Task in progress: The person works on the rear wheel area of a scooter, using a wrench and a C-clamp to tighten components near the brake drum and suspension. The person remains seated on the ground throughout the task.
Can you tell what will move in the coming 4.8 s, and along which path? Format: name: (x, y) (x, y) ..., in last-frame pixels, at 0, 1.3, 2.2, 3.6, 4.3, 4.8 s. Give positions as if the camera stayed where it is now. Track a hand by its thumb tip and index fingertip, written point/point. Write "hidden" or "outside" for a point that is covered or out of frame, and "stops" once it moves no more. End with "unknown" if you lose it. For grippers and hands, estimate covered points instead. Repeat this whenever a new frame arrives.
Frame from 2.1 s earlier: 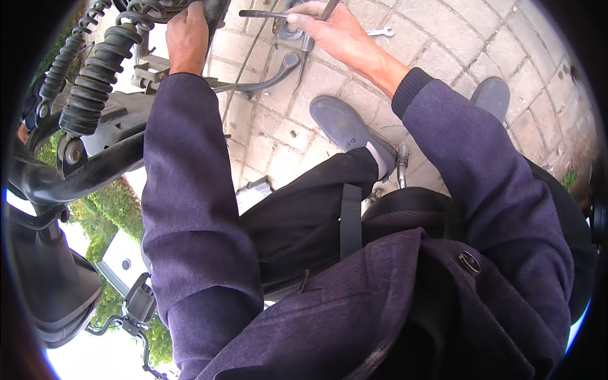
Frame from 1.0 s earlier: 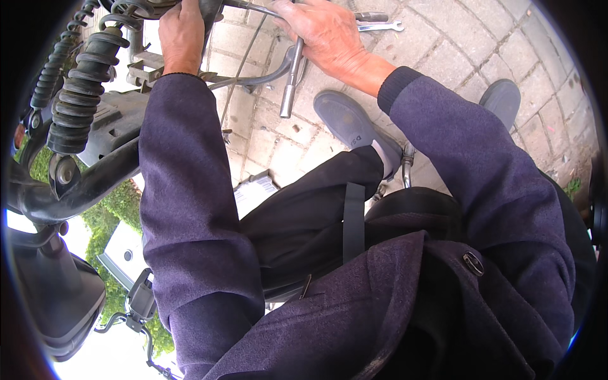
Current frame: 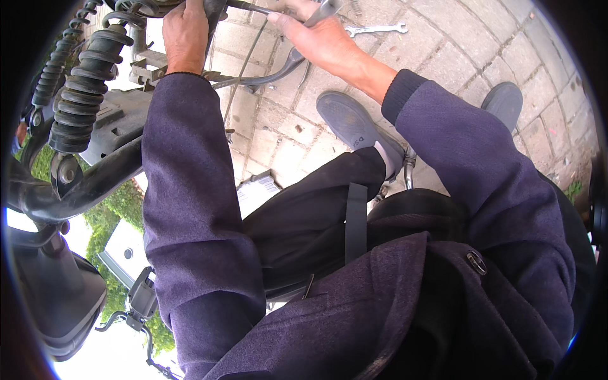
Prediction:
Y-shaped socket wrench: (306, 21) (307, 24) (305, 25) (304, 25) (318, 18) (303, 25)
right hand: (274, 19)/(271, 14) (295, 27)/(287, 10) (287, 2)/(275, 6) (276, 25)/(281, 14) (292, 12)/(307, 20) (275, 25)/(283, 17)

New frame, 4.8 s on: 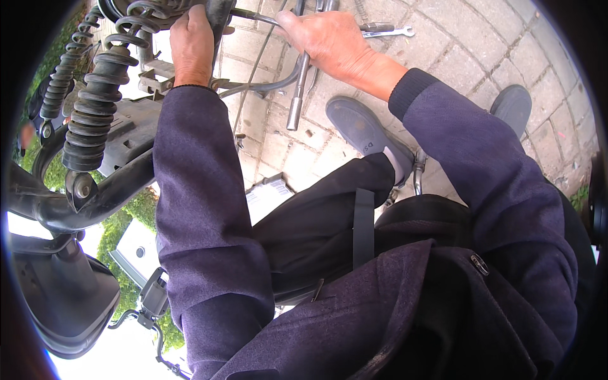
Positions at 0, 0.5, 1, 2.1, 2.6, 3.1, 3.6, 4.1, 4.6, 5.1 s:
Y-shaped socket wrench: (309, 32) (329, 32) (313, 33) (312, 32) (318, 31) (309, 32) (329, 22) (311, 35) stops
right hand: (281, 33)/(288, 24) (301, 24)/(289, 35) (283, 27)/(299, 25) (279, 21)/(268, 34) (289, 25)/(305, 24) (277, 32)/(285, 24) (298, 12)/(293, 17) (282, 31)/(290, 23) (285, 34)/(290, 24) (277, 32)/(281, 23)

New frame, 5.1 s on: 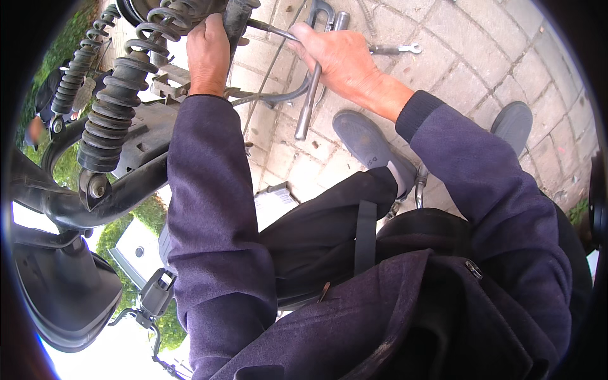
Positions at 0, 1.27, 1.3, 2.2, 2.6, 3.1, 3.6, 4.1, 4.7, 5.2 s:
Y-shaped socket wrench: (320, 49) (324, 49) (325, 49) (319, 47) (324, 44) (342, 42) (326, 48) (320, 46) (340, 52) (324, 49)
right hand: (290, 46)/(294, 37) (298, 43)/(308, 38) (298, 43)/(308, 39) (303, 49)/(301, 37) (291, 39)/(290, 34) (320, 35)/(320, 30) (300, 45)/(305, 36) (298, 47)/(299, 36) (309, 40)/(296, 54) (293, 43)/(301, 36)

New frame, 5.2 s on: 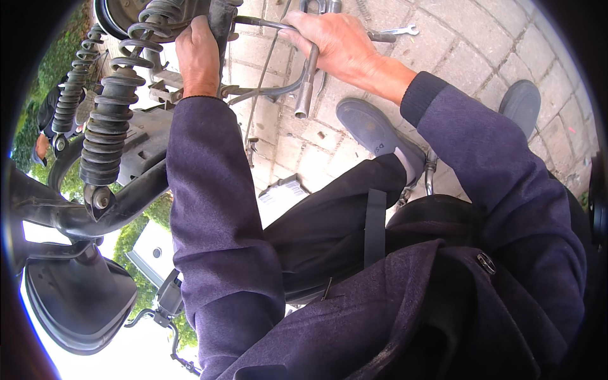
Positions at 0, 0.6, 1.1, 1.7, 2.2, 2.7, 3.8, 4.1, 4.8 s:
right hand: (283, 35)/(290, 27) (285, 26)/(266, 39) (287, 36)/(290, 26) (291, 42)/(296, 33) (305, 37)/(294, 28) (293, 26)/(280, 41) (293, 37)/(296, 26) (291, 38)/(297, 31) (299, 44)/(294, 33)

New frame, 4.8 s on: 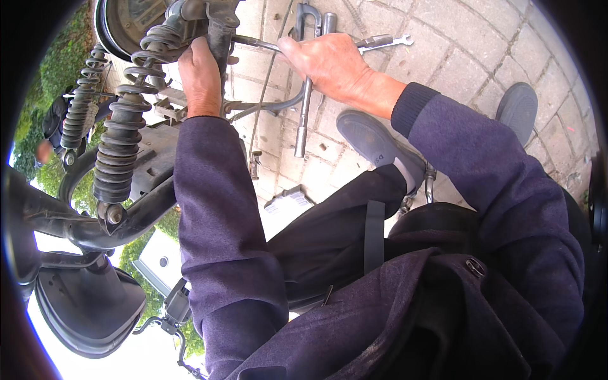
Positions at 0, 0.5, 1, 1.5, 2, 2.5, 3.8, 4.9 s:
Y-shaped socket wrench: (312, 55) (306, 57) (313, 58) (312, 58) (311, 54) (306, 54) (312, 60) (474, 17)
left hand: (199, 38)/(225, 37) (200, 39)/(224, 41) (203, 40)/(225, 40) (201, 40)/(227, 39) (201, 38)/(227, 38) (199, 38)/(223, 39) (208, 37)/(222, 37) (248, 32)/(230, 26)
right hand: (297, 61)/(292, 50) (276, 50)/(273, 54) (285, 49)/(274, 67) (284, 56)/(297, 56) (285, 58)/(295, 51) (287, 57)/(289, 51) (285, 59)/(288, 51) (476, 20)/(476, 18)

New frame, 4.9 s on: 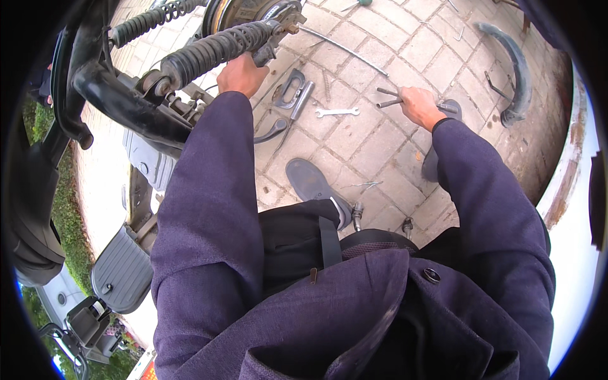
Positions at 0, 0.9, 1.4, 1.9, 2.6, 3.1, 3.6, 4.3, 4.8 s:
flat gray C-clamp-like metal bracket: (289, 89) (289, 89) (289, 89) (289, 89) (289, 89) (300, 95) (324, 80) (304, 41) (302, 41)
left hand: (263, 70)/(250, 61) (265, 82)/(243, 72) (272, 77)/(250, 65) (367, 118)/(351, 105) (286, 104)/(276, 102) (290, 103)/(286, 105) (304, 71)/(300, 70) (271, 52)/(275, 52) (269, 52)/(275, 47)
right hand: (405, 100)/(405, 99) (399, 100)/(397, 99) (385, 114)/(386, 113) (376, 136)/(377, 129) (370, 127)/(372, 125) (348, 102)/(349, 101) (333, 57)/(328, 62) (313, 16)/(308, 20) (311, 15)/(308, 20)

